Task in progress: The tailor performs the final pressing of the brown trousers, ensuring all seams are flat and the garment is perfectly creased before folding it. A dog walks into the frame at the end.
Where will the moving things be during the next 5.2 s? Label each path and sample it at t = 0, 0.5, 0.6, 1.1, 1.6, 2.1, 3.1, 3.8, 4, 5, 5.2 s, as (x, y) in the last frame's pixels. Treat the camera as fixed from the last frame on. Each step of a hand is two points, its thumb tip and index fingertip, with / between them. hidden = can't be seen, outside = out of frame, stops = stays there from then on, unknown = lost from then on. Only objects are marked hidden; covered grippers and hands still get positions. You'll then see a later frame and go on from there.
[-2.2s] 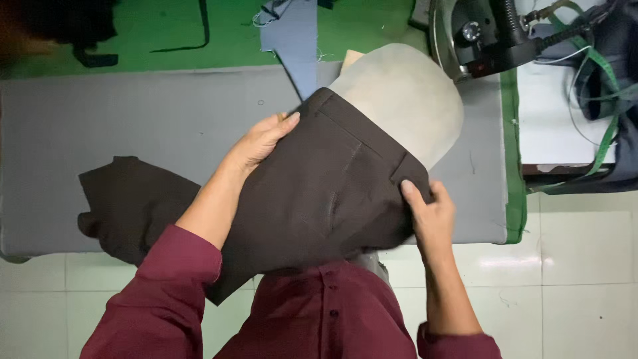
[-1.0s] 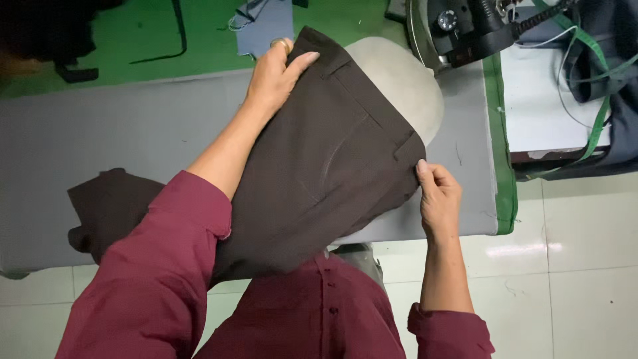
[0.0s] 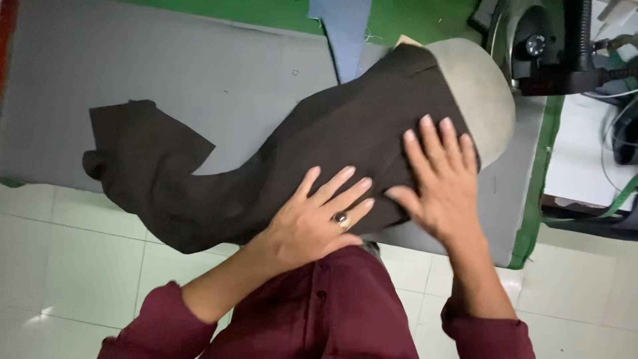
brown trousers: (294, 160) (317, 153) stops
blue pressing cloth: (344, 25) (344, 25) (344, 25) (344, 25) (344, 25) outside (151, 216) (342, 188) (352, 177) (353, 162) (343, 160)
left hand: (365, 250)/(377, 205) (381, 129)/(387, 89) (381, 100)/(384, 64) (377, 218)/(382, 164) (329, 202)/(310, 146) (351, 45)/(337, 55) (180, 184)/(153, 231) (217, 243)/(211, 206) (280, 211)/(277, 202) (368, 263)/(390, 206) (376, 228)/(393, 203)
right hand: (385, 197)/(406, 138) (370, 175)/(394, 124) (370, 173)/(394, 120) (455, 144)/(464, 98) (375, 140)/(404, 89) (374, 147)/(402, 95) (303, 276)/(308, 252) (467, 125)/(474, 127) (467, 110)/(472, 102) (506, 155)/(532, 139) (436, 195)/(463, 172)

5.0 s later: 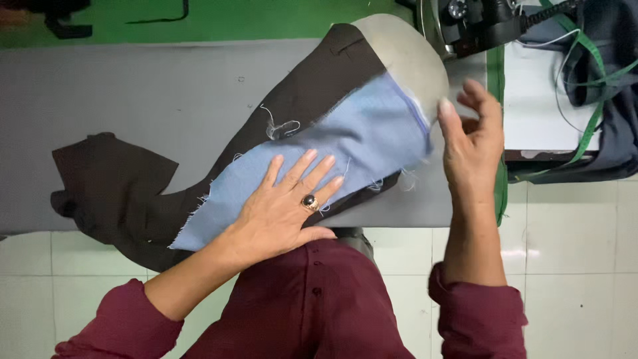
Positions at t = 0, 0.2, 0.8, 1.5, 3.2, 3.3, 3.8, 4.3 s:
blue pressing cloth: (314, 155) (304, 154) (289, 170) stops
steam iron with black handle: (469, 15) (469, 15) (469, 15) (463, 10) (320, 172) (307, 177) (281, 219) (310, 174)
left hand: (335, 245)/(343, 186) (334, 209)/(346, 181) (347, 247)/(367, 179) (353, 238)/(367, 177) (317, 235)/(309, 210) (325, 255)/(331, 238) (65, 311)/(119, 309) (301, 246)/(272, 207)
right hand: (441, 115)/(462, 95) (392, 169)/(417, 142) (428, 168)/(445, 140) outside (308, 214)/(320, 193) (291, 222)/(303, 197) (243, 266)/(252, 239) (295, 171)/(321, 165)

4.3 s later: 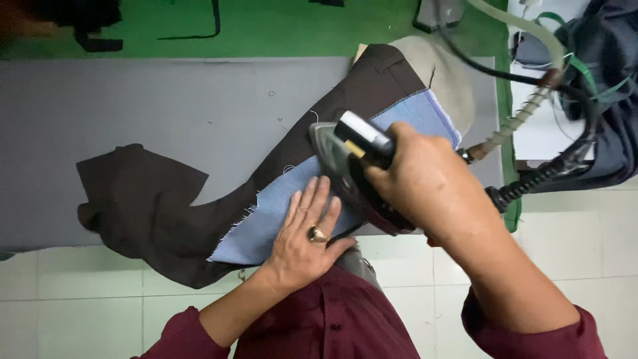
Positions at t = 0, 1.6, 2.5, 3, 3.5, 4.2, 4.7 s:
blue pressing cloth: (319, 177) (319, 177) (319, 177) (319, 177) (319, 177) (329, 183) (331, 185)
steam iron with black handle: (374, 175) (388, 214) (364, 202) (386, 153) (366, 203) (382, 158) (404, 142)
left hand: (357, 246)/(338, 207) (256, 211)/(262, 195) (350, 96)/(360, 75) (335, 246)/(325, 209) (269, 258)/(268, 232) (262, 231)/(256, 213) (247, 232)/(248, 233)
right hand: (371, 170)/(391, 165) (392, 250)/(383, 242) (354, 223)/(349, 209) (388, 151)/(396, 141) (369, 231)/(363, 218) (383, 150)/(402, 138) (415, 124)/(422, 111)

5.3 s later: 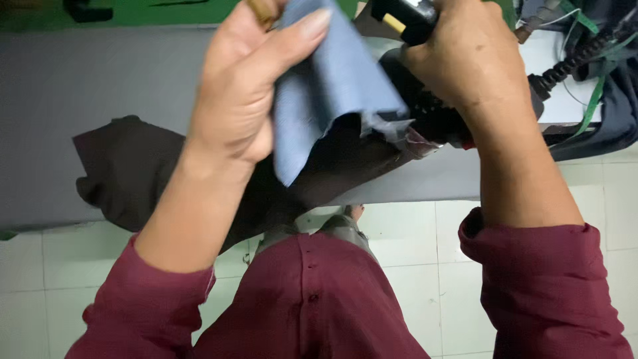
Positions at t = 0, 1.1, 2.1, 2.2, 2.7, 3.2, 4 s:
blue pressing cloth: (334, 85) (331, 128) (331, 128) (331, 128) (331, 128) (324, 124) (317, 128)
steam iron with black handle: (429, 85) (353, 178) (408, 107) (408, 109) (362, 153) (321, 176) (397, 114)
left hand: (320, 31)/(306, 11) (347, 98)/(357, 55) (344, 214)/(345, 171) (348, 214)/(345, 169) (318, 232)/(318, 214) (234, 233)/(234, 220) (306, 101)/(320, 62)
right hand: (419, 56)/(428, 18) (331, 211)/(330, 210) (414, 93)/(430, 72) (395, 102)/(415, 80) (338, 201)/(362, 169) (316, 228)/(313, 204) (385, 149)/(391, 145)

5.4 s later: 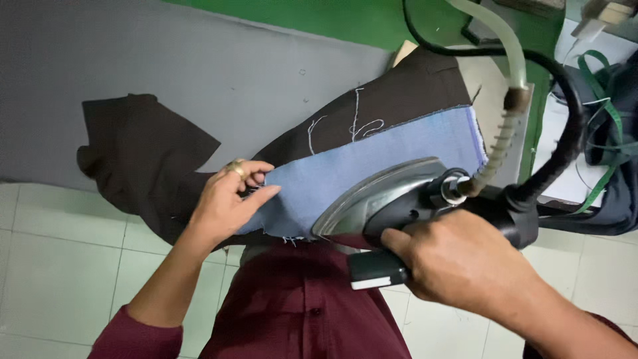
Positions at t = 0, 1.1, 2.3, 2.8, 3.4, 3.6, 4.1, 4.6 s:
blue pressing cloth: (354, 170) (348, 174) (387, 184) (342, 173) (357, 156) (337, 153) (346, 174) (325, 127)
steam iron with black handle: (409, 219) (443, 170) (460, 156) (421, 169) (329, 217) (390, 169) (512, 142) (553, 54)
left hand: (275, 193)/(272, 175) (254, 193)/(252, 182) (419, 265)/(431, 257) (269, 179)/(259, 138) (262, 155)/(269, 165) (263, 192)/(262, 168) (308, 166)/(312, 145) unknown
right hand: (417, 268)/(407, 255) (458, 186)/(462, 165) (477, 169)/(484, 156) (454, 197)/(448, 166) (299, 240)/(301, 241) (370, 201)/(370, 183) (519, 147)/(511, 131) (535, 18)/(558, 20)

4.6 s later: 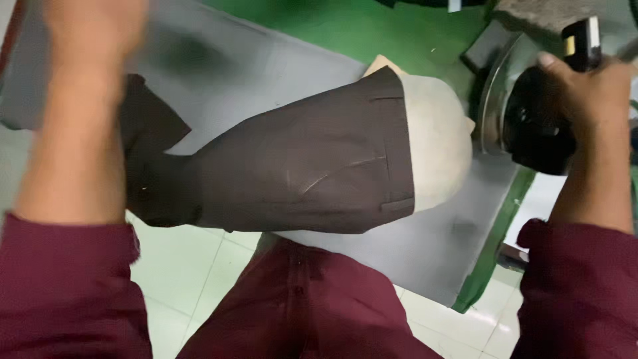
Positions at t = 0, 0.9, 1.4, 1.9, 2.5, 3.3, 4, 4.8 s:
brown trousers: (259, 175) (259, 175) (230, 168) (130, 166) (130, 161) (147, 178) outside (58, 196)
blue pressing cloth: (291, 138) (266, 40) stops
steam iron with black handle: (538, 105) (525, 106) stops
right hand: (537, 58)/(567, 64) (280, 205)/(316, 143) (416, 206)/(459, 206) (340, 224)/(339, 235) (346, 211)/(352, 214) (341, 213)/(342, 221) outside unknown

